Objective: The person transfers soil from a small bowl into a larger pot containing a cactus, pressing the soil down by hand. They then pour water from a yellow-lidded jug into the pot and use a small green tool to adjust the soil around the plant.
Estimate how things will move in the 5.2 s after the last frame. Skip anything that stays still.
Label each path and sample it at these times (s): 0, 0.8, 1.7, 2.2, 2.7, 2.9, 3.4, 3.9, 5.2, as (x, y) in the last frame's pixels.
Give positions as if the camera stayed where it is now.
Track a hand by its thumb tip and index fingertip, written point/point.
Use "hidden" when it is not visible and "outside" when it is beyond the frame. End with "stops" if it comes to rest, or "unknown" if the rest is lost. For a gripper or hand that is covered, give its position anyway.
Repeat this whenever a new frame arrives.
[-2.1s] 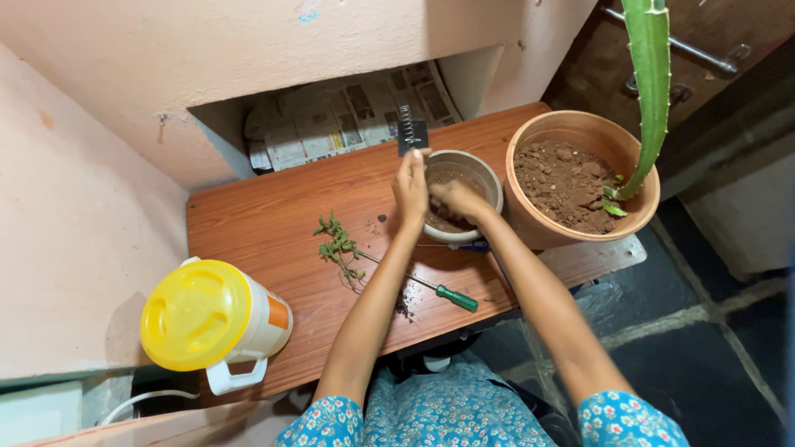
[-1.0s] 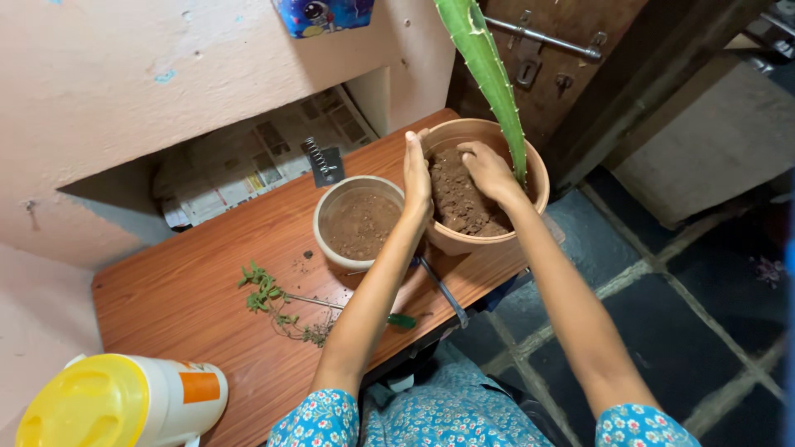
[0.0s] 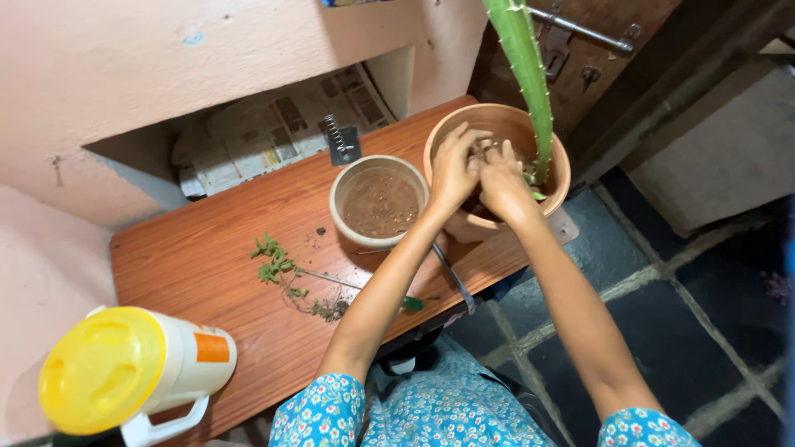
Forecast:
white jug with yellow lid: (139, 369) (139, 369) (116, 360) (132, 359) (257, 216) (346, 179) (407, 178) (397, 180) (426, 164)
left hand: (472, 157)/(485, 130) (218, 261)/(207, 247) outside (77, 433)/(94, 429) (185, 272)/(177, 301) (312, 198)/(301, 199) (436, 151)/(409, 151) (424, 153)/(390, 156) (472, 132)/(437, 127)
right hand: (491, 186)/(477, 159) (251, 207)/(241, 202) (99, 308)/(88, 309) (170, 334)/(153, 309) (322, 257)/(300, 221) (384, 228)/(375, 216) (514, 220)/(514, 207) (508, 218)/(503, 208) (538, 206)/(537, 195)

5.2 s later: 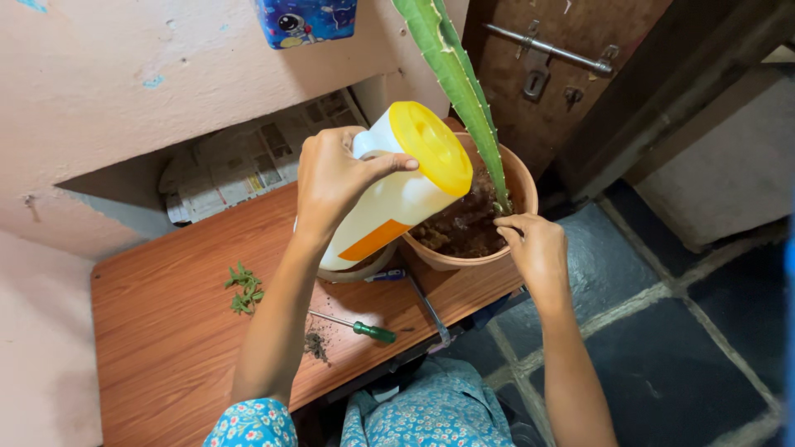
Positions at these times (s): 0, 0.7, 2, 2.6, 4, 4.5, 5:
white jug with yellow lid: (385, 189) (351, 185) (86, 354) (99, 362) (102, 369) stops
left hand: (412, 162)/(382, 157) (321, 168)/(307, 172) (12, 398)/(36, 436) (48, 411)/(71, 435) (280, 264)/(283, 263) (420, 203)/(423, 202) (417, 202)/(421, 200)
right hand: (500, 227)/(500, 217) (495, 218)/(492, 209) (186, 342)/(189, 302) (168, 363)/(174, 319) (287, 278)/(282, 266) (453, 214)/(460, 206) (466, 217)/(450, 198)

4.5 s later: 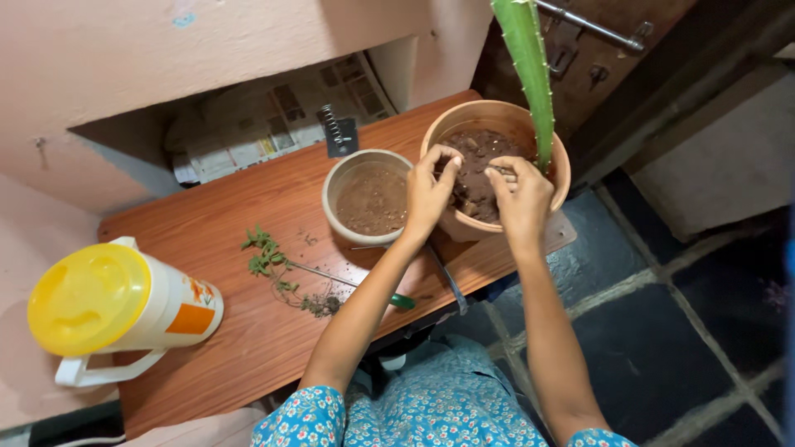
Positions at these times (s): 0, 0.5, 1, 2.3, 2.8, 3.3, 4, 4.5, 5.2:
green-handled screwdriver: (367, 289) (367, 289) (367, 289) (367, 289) (367, 289) (357, 284) (332, 220) (273, 229) (252, 224)
left hand: (456, 159)/(458, 158) (452, 158)/(456, 156) (448, 164)/(452, 163) (295, 205)/(287, 190) (270, 227)/(273, 224) (292, 240)/(294, 239) (331, 229)/(328, 211) (262, 245)/(269, 239) (161, 218)/(207, 235)
right hand: (489, 170)/(496, 163) (500, 175)/(486, 155) (481, 181)/(480, 172) (386, 213)/(368, 207) (367, 292)/(360, 284) (364, 292)/(366, 286) (326, 230)/(316, 226) (351, 186)/(337, 163) (329, 200)/(315, 189)

